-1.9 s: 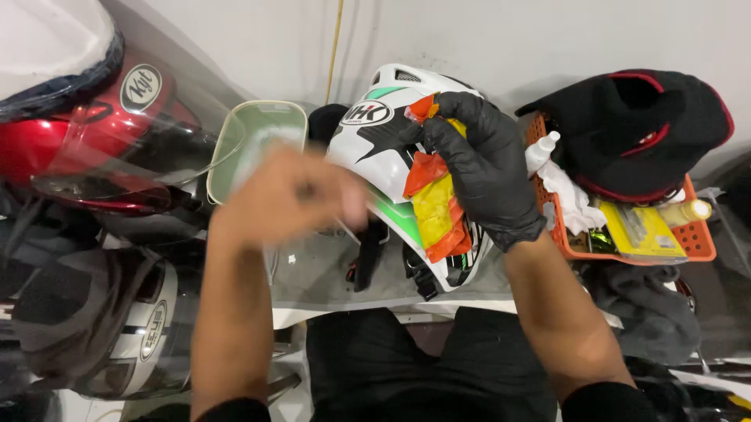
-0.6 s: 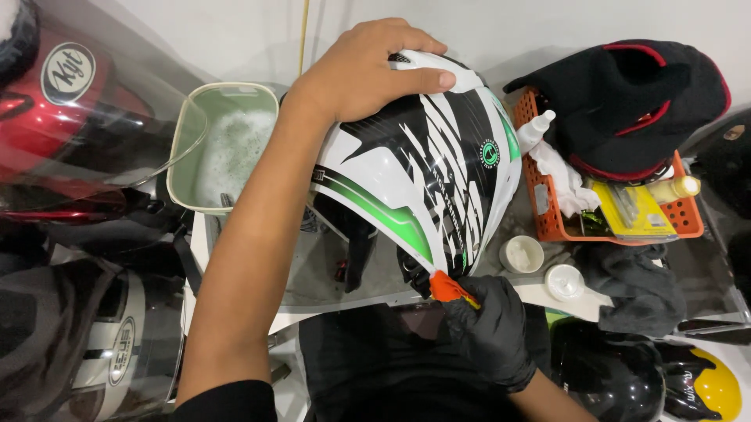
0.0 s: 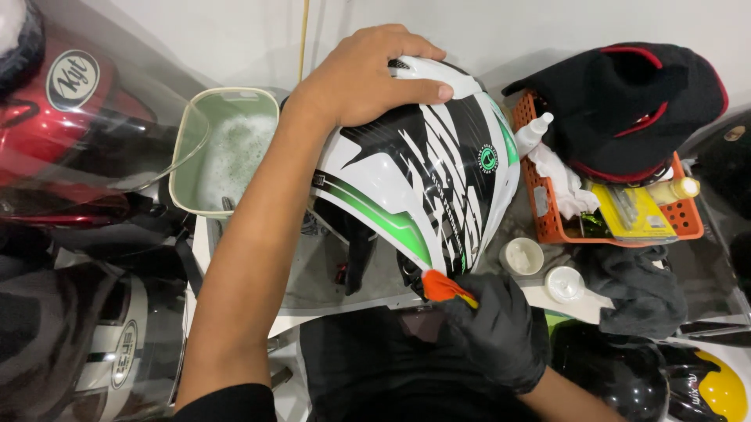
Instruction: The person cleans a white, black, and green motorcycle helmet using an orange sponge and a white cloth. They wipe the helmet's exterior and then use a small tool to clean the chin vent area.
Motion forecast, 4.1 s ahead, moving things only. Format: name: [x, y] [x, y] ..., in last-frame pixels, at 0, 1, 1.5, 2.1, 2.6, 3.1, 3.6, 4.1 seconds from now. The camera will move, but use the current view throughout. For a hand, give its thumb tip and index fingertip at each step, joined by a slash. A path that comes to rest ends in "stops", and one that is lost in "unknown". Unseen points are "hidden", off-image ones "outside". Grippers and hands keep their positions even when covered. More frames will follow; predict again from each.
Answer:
right hand: [437, 293]/[449, 268] [444, 293]/[465, 266] [447, 295]/[475, 277] [445, 289]/[471, 273] [455, 292]/[436, 271] [444, 289]/[441, 263] [456, 295]/[442, 275] [449, 296]/[462, 274]

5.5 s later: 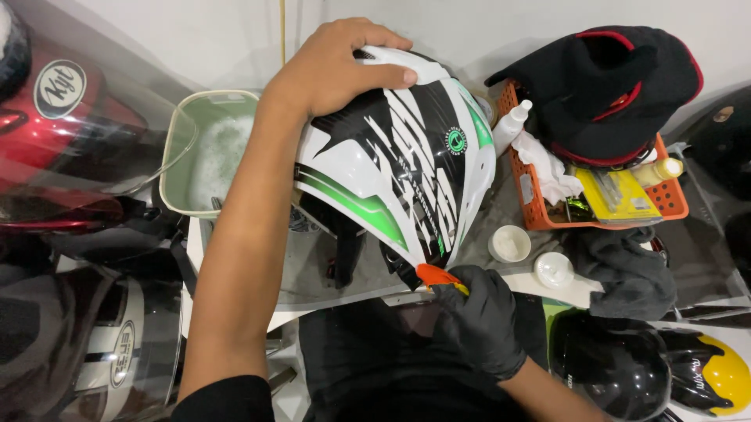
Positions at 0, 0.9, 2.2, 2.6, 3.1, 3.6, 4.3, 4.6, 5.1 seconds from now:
orange and yellow cloth: [440, 278] [440, 276] [438, 276] [441, 279] [439, 274] [442, 278] [440, 278] [408, 250] [423, 264]
right hand: [444, 288]/[448, 267] [443, 287]/[445, 261] [436, 283]/[454, 270] [445, 289]/[436, 270] [438, 285]/[447, 263] [441, 287]/[452, 266] [437, 282]/[454, 271] [407, 262]/[423, 241] [423, 278]/[428, 263]

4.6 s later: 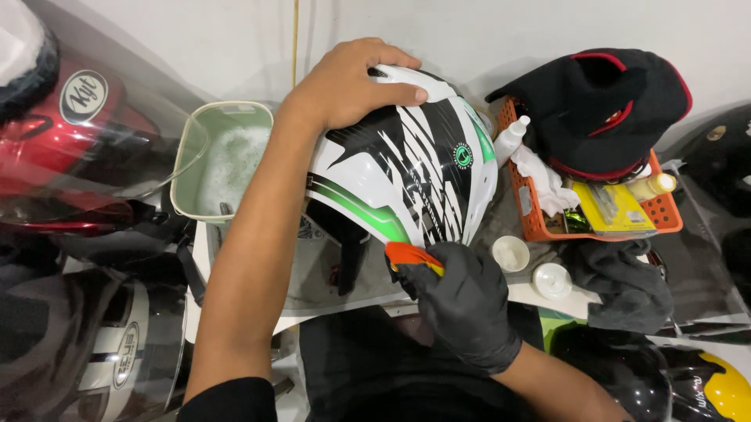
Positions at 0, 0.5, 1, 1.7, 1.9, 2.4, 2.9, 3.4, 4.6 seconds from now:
orange and yellow cloth: [412, 257] [426, 270] [442, 283] [420, 269] [442, 290] [454, 276] [429, 268] [447, 280] [414, 258]
right hand: [411, 268]/[426, 247] [426, 284]/[431, 270] [443, 293]/[452, 271] [414, 276]/[446, 261] [442, 300]/[450, 281] [452, 283]/[446, 255] [441, 284]/[430, 270] [448, 287]/[449, 261] [403, 272]/[438, 253]

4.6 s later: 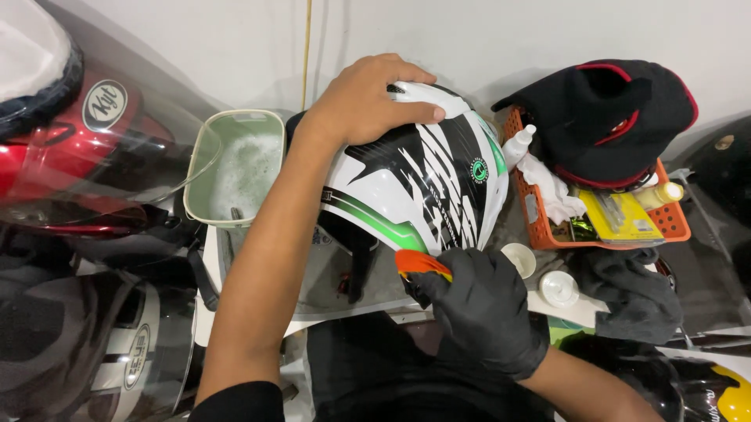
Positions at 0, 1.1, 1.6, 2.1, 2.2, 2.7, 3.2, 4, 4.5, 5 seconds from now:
orange and yellow cloth: [421, 264] [448, 276] [446, 277] [444, 275] [450, 280] [448, 278] [439, 275] [439, 271] [422, 264] [419, 258]
right hand: [410, 277]/[445, 260] [437, 287]/[472, 272] [432, 282]/[476, 266] [439, 288]/[481, 269] [440, 286]/[481, 267] [437, 282]/[479, 265] [431, 281]/[470, 260] [435, 279]/[470, 256] [413, 276]/[435, 262] [432, 283]/[428, 259]

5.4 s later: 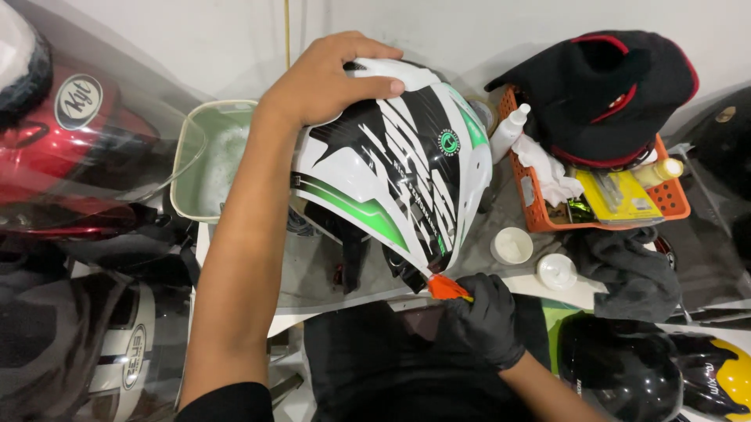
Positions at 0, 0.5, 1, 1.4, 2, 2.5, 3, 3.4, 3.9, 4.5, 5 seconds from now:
orange and yellow cloth: [447, 288] [439, 285] [460, 283] [458, 288] [446, 286] [449, 284] [451, 285] [449, 283] [441, 274] stops
left hand: [400, 87]/[399, 59] [391, 79]/[392, 57] [383, 78]/[385, 54] [391, 79]/[391, 55] [390, 81]/[390, 58] [391, 80]/[391, 59] [394, 81]/[393, 58] stops
right hand: [450, 294]/[461, 284] [437, 289]/[442, 275] [466, 281]/[467, 266] [468, 294]/[461, 284] [459, 304]/[447, 277] [461, 303]/[455, 282] [461, 299]/[447, 279] [467, 299]/[441, 278] [461, 292]/[433, 272] [445, 287]/[459, 272] [448, 281]/[443, 257]

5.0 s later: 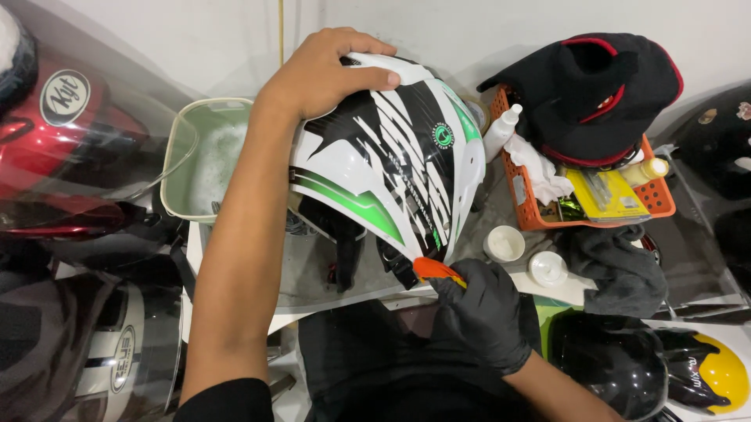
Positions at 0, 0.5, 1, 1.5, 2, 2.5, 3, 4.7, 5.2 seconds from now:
white, black and green helmet: [390, 154] [389, 154] [391, 154] [396, 157] [396, 157] [399, 162] [401, 164] hidden hidden
orange and yellow cloth: [438, 271] [440, 274] [434, 264] [415, 249] [411, 246] [483, 296] [491, 300] [523, 322] [436, 219]
left hand: [394, 79]/[395, 56] [391, 80]/[392, 57] [395, 81]/[395, 56] [404, 88]/[402, 60] [407, 89]/[403, 59] [413, 92]/[409, 62] [415, 93]/[410, 64] unknown
right hand: [443, 279]/[439, 256] [438, 282]/[457, 272] [429, 272]/[447, 256] [427, 262]/[400, 247] [412, 257]/[395, 235] [496, 281]/[491, 276] [509, 285]/[494, 274] [523, 305]/[551, 285] [434, 249]/[436, 235]

